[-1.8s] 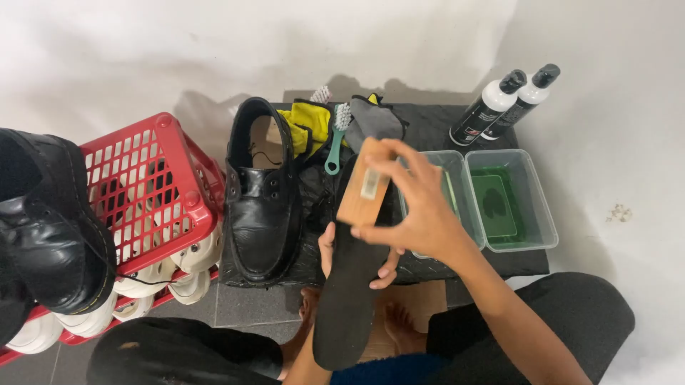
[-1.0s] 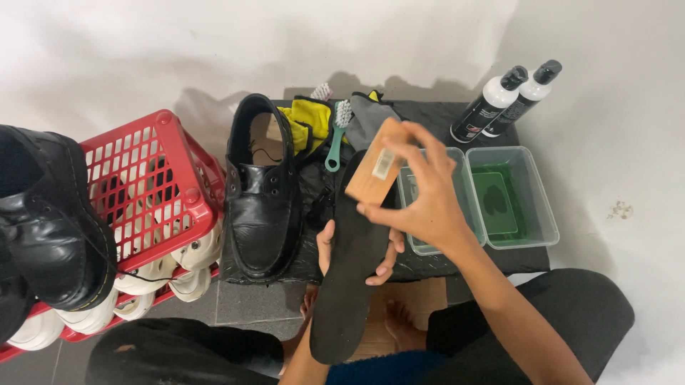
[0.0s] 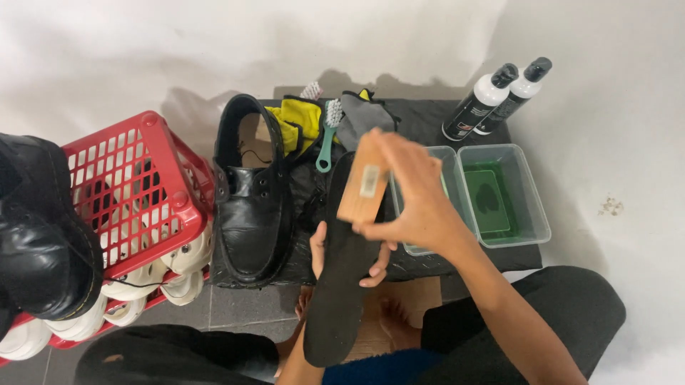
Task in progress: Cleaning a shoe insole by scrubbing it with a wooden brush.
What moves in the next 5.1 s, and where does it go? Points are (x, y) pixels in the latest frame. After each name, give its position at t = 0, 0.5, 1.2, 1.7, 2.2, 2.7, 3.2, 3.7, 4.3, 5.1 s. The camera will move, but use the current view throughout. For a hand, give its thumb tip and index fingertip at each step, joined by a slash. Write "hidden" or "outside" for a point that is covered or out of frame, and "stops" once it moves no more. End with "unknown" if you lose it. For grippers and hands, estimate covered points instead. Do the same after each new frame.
wooden scrub brush: (366, 180) (362, 188) (390, 163) (380, 181) (409, 145) (363, 209) (356, 207) (352, 203) (377, 167) (382, 185)
left hand: (327, 219)/(391, 232) (329, 228)/(395, 242) (325, 231)/(393, 248) (333, 230)/(396, 223) (338, 236)/(395, 244) (329, 226)/(389, 231) (319, 225)/(370, 203) (324, 225)/(381, 203) (326, 230)/(389, 219) (321, 233)/(385, 224)
right hand: (356, 231)/(374, 137) (362, 247)/(369, 143) (378, 218)/(403, 116) (376, 232)/(382, 136) (381, 186)/(422, 109) (366, 255)/(347, 192) (346, 253)/(342, 168) (340, 231)/(337, 196) (378, 193)/(376, 160) (386, 212)/(378, 181)

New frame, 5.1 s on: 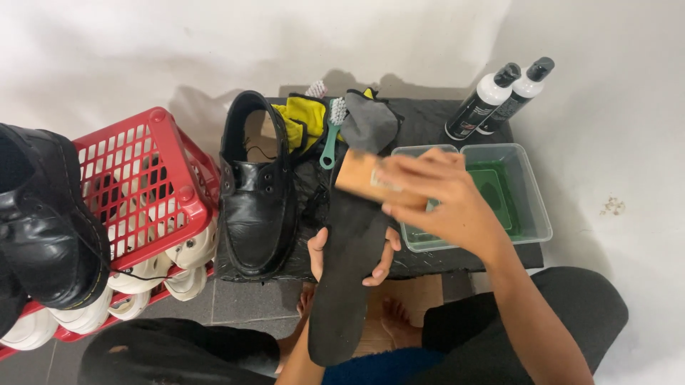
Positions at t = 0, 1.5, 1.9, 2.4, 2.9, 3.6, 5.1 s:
wooden scrub brush: (382, 181) (368, 196) (374, 188) (366, 189) (374, 187) (389, 178) (377, 189)
left hand: (322, 228)/(385, 220) (325, 228)/(390, 224) (323, 225)/(388, 222) (326, 228)/(391, 225) (327, 225)/(395, 221) (333, 223)/(404, 232) (324, 218)/(384, 210)
right hand: (386, 208)/(378, 177) (374, 216)/(364, 191) (376, 214)/(366, 184) (375, 218)/(359, 182) (378, 213)/(371, 195) (394, 203)/(389, 167) (383, 213)/(377, 184)

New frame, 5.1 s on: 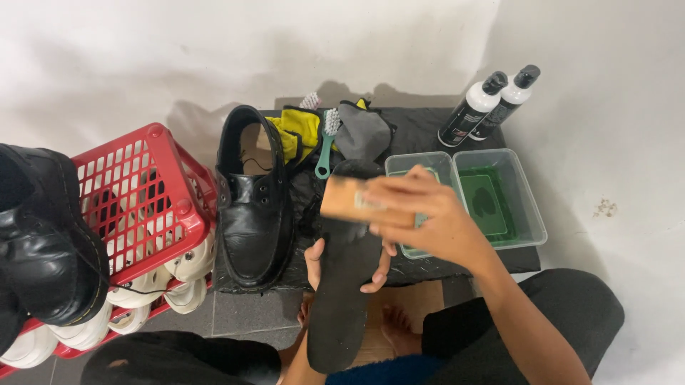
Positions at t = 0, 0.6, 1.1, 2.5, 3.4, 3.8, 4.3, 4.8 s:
wooden scrub brush: (369, 202) (383, 188) (367, 207) (398, 198) (381, 209) (372, 201) (371, 189) (375, 184)
black shoe insole: (347, 266) (348, 267) (344, 268) (331, 268) (337, 269) (343, 268) (346, 269) (350, 269)
left hand: (319, 231)/(378, 222) (322, 236)/(397, 244) (317, 235)/(381, 228) (298, 234)/(377, 240) (311, 242)/(384, 249) (317, 238)/(388, 246) (322, 247)/(388, 242) (321, 246)/(384, 235)
right hand: (376, 225)/(369, 197) (387, 210)/(381, 179) (372, 229)/(363, 200) (403, 223)/(392, 195) (385, 231)/(375, 202) (374, 224)/(371, 198) (375, 215)/(374, 186) (378, 208)/(377, 178)

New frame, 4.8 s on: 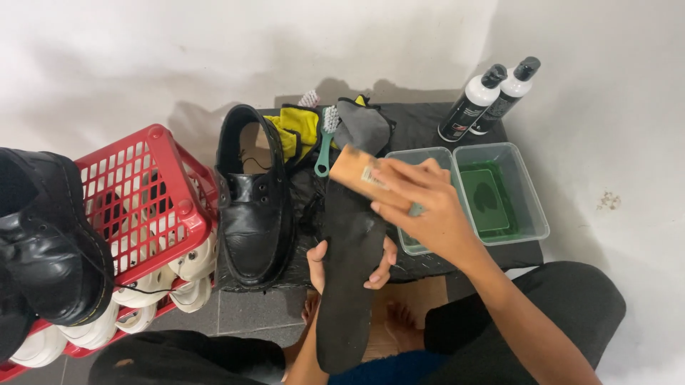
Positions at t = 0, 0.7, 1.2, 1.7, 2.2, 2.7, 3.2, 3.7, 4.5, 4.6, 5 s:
wooden scrub brush: (372, 180) (373, 177) (366, 192) (374, 185) (356, 207) (373, 179) (361, 216) (364, 189) (355, 208) (368, 179) (361, 204)
left hand: (320, 243)/(383, 231) (324, 233)/(388, 236) (324, 234)/(385, 234) (323, 233)/(393, 244) (324, 240)/(395, 242) (330, 239)/(390, 237) (333, 241)/(395, 240) (344, 249)/(393, 237) (346, 252)/(383, 231) (347, 254)/(391, 238) (336, 249)/(386, 235)
right hand: (376, 204)/(374, 174) (376, 203)/(374, 174) (374, 217)/(364, 194) (380, 205)/(371, 177) (364, 231)/(349, 209) (376, 202)/(370, 175) (369, 215)/(367, 187) (357, 221)/(356, 199) (354, 202)/(364, 192) (356, 198)/(366, 188) (359, 228)/(360, 216)

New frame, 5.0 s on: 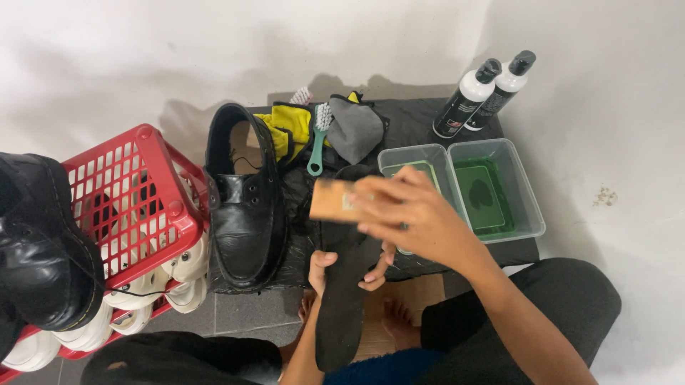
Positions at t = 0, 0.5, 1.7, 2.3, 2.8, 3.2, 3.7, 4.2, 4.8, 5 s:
wooden scrub brush: (355, 203) (369, 177) (367, 210) (369, 218) (383, 178) (379, 211) (383, 204) (384, 177) (373, 177) (359, 207)
left hand: (331, 249)/(382, 235) (325, 245)/(385, 240) (319, 238)/(378, 234) (322, 242)/(379, 234) (322, 243)/(385, 242) (319, 242)/(386, 239) (322, 241)/(387, 241) (325, 237)/(389, 241) (317, 225)/(388, 237) (311, 226)/(373, 227)
right hand: (353, 228)/(354, 216) (369, 199)/(367, 178) (372, 232)/(360, 213) (375, 240)/(363, 219) (388, 198)/(381, 179) (387, 235)/(379, 211) (393, 228)/(384, 205) (386, 199)/(382, 175) (374, 206)/(371, 180) (366, 229)/(358, 200)

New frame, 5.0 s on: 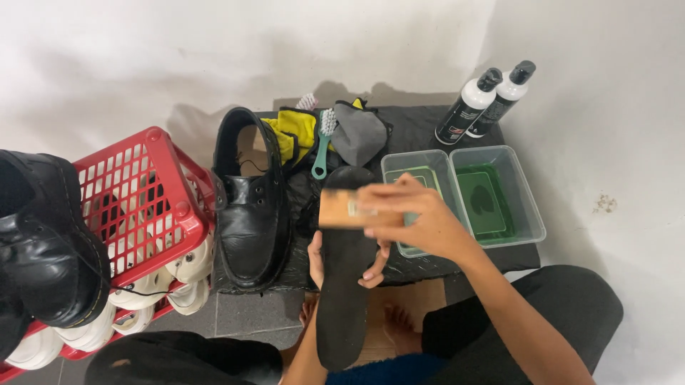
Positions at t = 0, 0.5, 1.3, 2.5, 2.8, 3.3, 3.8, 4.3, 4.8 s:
wooden scrub brush: (362, 210) (366, 183) (378, 172) (380, 175) (383, 167) (390, 184) (372, 206) (385, 185) (381, 178)
left hand: (314, 228)/(375, 230) (327, 236)/(388, 243) (312, 250)/(370, 244) (307, 248)/(359, 215) (309, 247)/(351, 206) (316, 237)/(375, 215) (320, 240)/(377, 217) (311, 236)/(365, 210) (319, 238)/(369, 210)
right hand: (368, 231)/(361, 203) (365, 205)/(368, 175) (378, 189)/(376, 166) (397, 169)/(380, 161) (402, 169)/(390, 160) (393, 206)/(388, 181) (371, 227)/(368, 202) (385, 206)/(381, 186) (376, 194)/(380, 173)

